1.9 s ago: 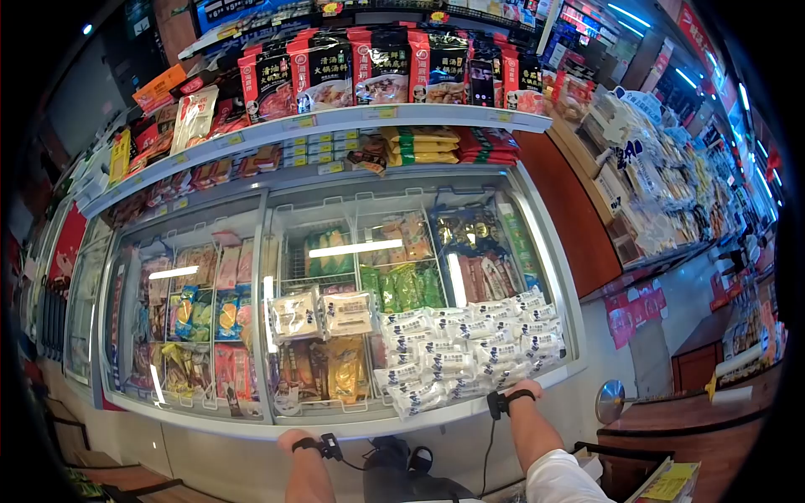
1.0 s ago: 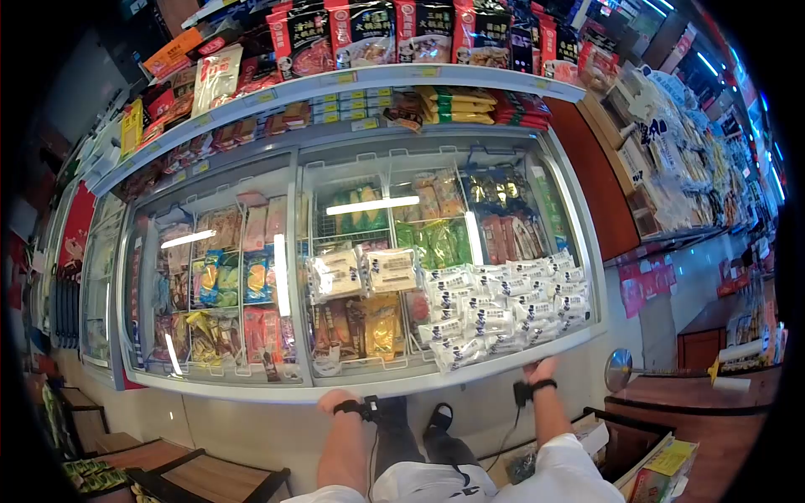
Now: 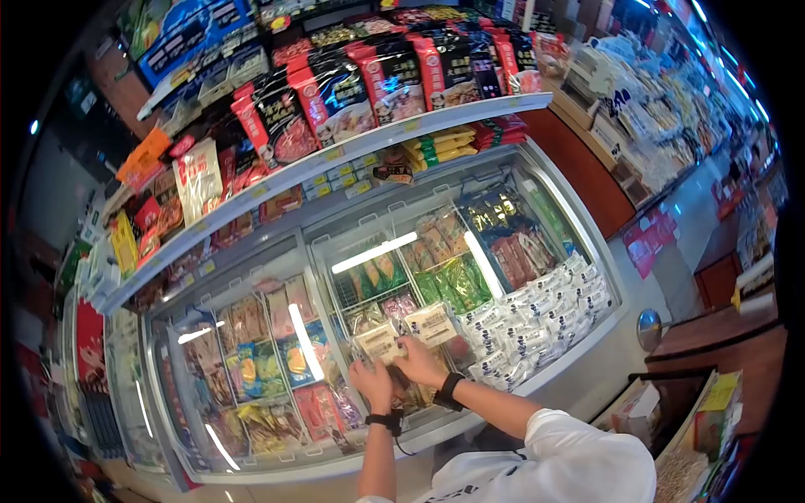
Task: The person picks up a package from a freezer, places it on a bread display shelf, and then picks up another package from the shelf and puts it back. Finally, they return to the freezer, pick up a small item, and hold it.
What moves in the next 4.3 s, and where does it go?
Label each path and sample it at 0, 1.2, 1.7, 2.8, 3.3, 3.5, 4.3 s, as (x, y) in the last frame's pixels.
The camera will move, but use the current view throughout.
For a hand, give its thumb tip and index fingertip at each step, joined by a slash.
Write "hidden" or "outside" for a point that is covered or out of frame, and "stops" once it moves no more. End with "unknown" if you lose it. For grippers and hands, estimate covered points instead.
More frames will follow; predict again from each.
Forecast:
clear-wrapped sliced bread pack: (379, 345) (630, 343) (668, 340) (685, 210) (660, 146) (648, 132) (639, 124)
left hand: (377, 358)/(360, 356) (646, 352)/(643, 347) (686, 311)/(681, 315) (690, 206)/(684, 200) (677, 147)/(666, 141) (666, 133)/(656, 130) (680, 162)/(669, 157)
right hand: (397, 352)/(401, 336) (658, 342)/(650, 338) (689, 325)/(679, 327) (696, 210)/(692, 208) (668, 150)/(664, 146) (656, 135)/(652, 130) (648, 129)/(648, 125)

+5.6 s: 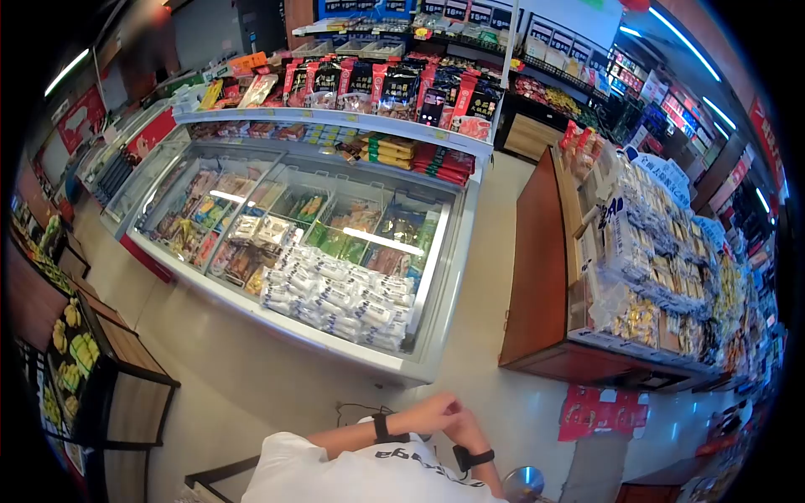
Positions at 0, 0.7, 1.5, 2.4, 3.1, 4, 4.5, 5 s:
clear-wrapped sliced bread pack: (244, 228) (244, 228) (242, 219) (230, 239) (386, 362) (594, 392) (627, 354) (654, 297)
left hand: (463, 414)/(459, 405) (342, 389)/(349, 380) (246, 228)/(240, 222) (230, 248)/(229, 245) (372, 365)/(381, 358) (596, 397)/(596, 396) (626, 360)/(620, 352) (653, 303)/(645, 295)
right hand: (439, 417)/(439, 399) (338, 393)/(340, 383) (242, 242)/(257, 232) (231, 252)/(238, 245) (395, 370)/(396, 369) (605, 402)/(596, 401) (640, 361)/(633, 362) (665, 303)/(662, 300)

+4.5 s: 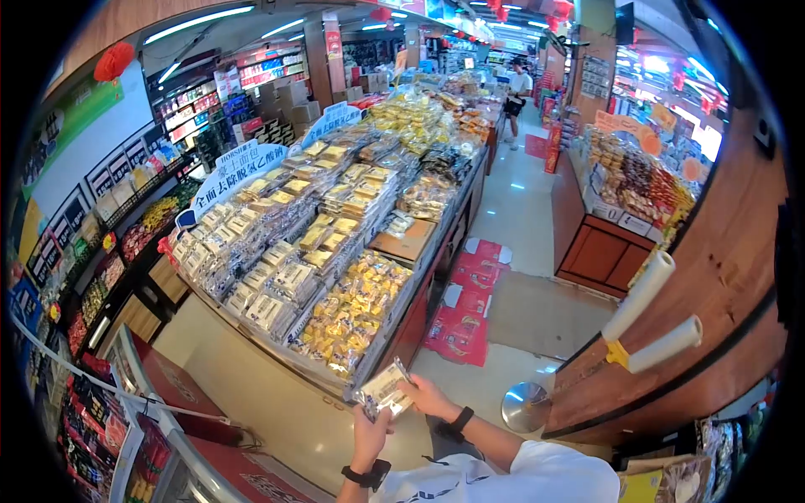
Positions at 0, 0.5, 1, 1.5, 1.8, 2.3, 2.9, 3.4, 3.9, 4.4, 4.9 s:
clear-wrapped sliced bread pack: (384, 391) (336, 284) (295, 274) stops
left hand: (388, 406)/(376, 401) (340, 303)/(327, 308) (297, 284)/(290, 296) (317, 304)/(321, 300) (332, 418)/(337, 406) outside unknown
right hand: (400, 381)/(398, 383) (349, 277)/(346, 275) (310, 268)/(309, 263) (319, 274)/(321, 263) (319, 343)/(316, 338) outside unknown

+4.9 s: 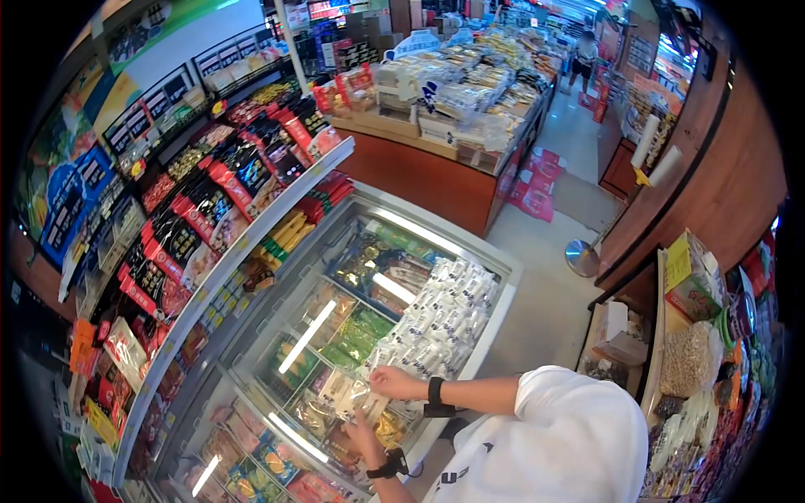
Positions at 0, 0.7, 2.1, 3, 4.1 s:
clear-wrapped sliced bread pack: (356, 399) (493, 326) (568, 179) (513, 107) (462, 94)
left hand: (358, 408)/(357, 409) (481, 329)/(472, 327) (562, 171)/(560, 184) (514, 107)/(511, 111) (464, 84)/(458, 86)
right hand: (372, 385)/(373, 380) (511, 309)/(509, 315) (577, 167)/(575, 178) (516, 105)/(513, 110) (459, 88)/(457, 92)

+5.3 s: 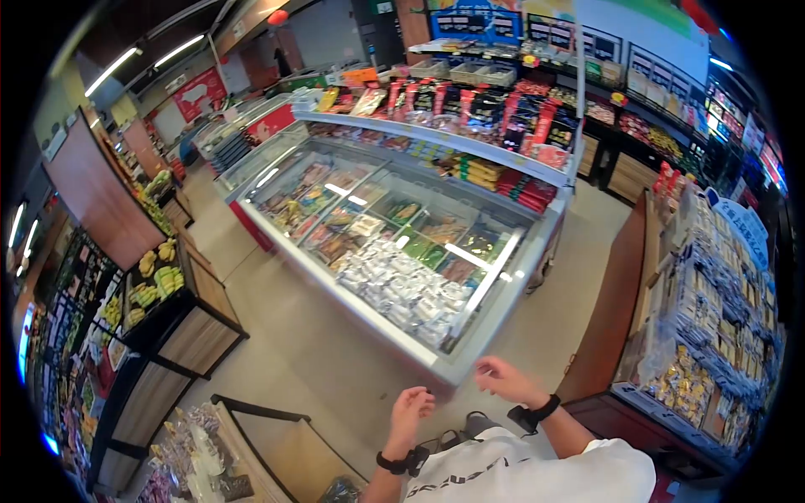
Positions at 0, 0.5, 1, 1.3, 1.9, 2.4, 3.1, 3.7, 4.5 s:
clear-wrapped sliced bread pack: (366, 226) (366, 226) (366, 226) (366, 226) (365, 225) (373, 234) (347, 259) (402, 396) (554, 470)
left hand: (423, 391)/(426, 386) (360, 380)/(363, 377) (314, 278)/(315, 278) (344, 257)/(345, 252) (353, 226)/(354, 221) (363, 227)/(360, 221) (334, 246)/(339, 243) (394, 391)/(398, 394) (567, 462)/(556, 462)
right hand: (479, 378)/(476, 363) (363, 382)/(362, 368) (323, 293)/(332, 292) (344, 274)/(351, 271) (354, 228)/(367, 232) (366, 223)/(379, 230) (349, 253)/(359, 261) (411, 404)/(413, 398) (571, 485)/(565, 485)

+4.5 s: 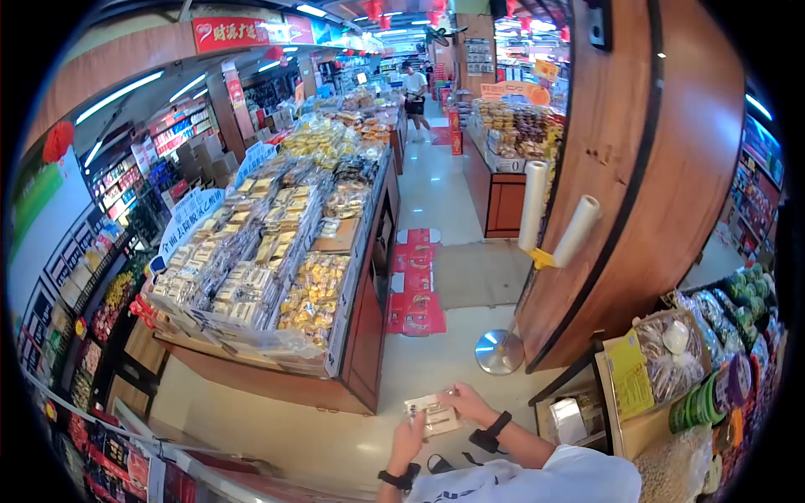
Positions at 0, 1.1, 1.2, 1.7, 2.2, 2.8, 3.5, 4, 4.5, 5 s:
clear-wrapped sliced bread pack: (431, 414) (268, 297) (258, 299) (243, 310) (240, 309) (240, 309) (240, 309) hidden hidden hidden
left hand: (420, 413)/(423, 419) (278, 305)/(277, 309) (267, 304)/(268, 307) (260, 287)/(260, 292) (280, 301)/(273, 300) (300, 385)/(299, 384) (427, 429)/(422, 424) outside outside outside
right hand: (438, 394)/(441, 396) (282, 285)/(283, 284) (270, 286)/(271, 286) (245, 296)/(249, 295) (242, 294)/(251, 289) (325, 322)/(329, 319) (415, 416)/(415, 410) outside outside outside

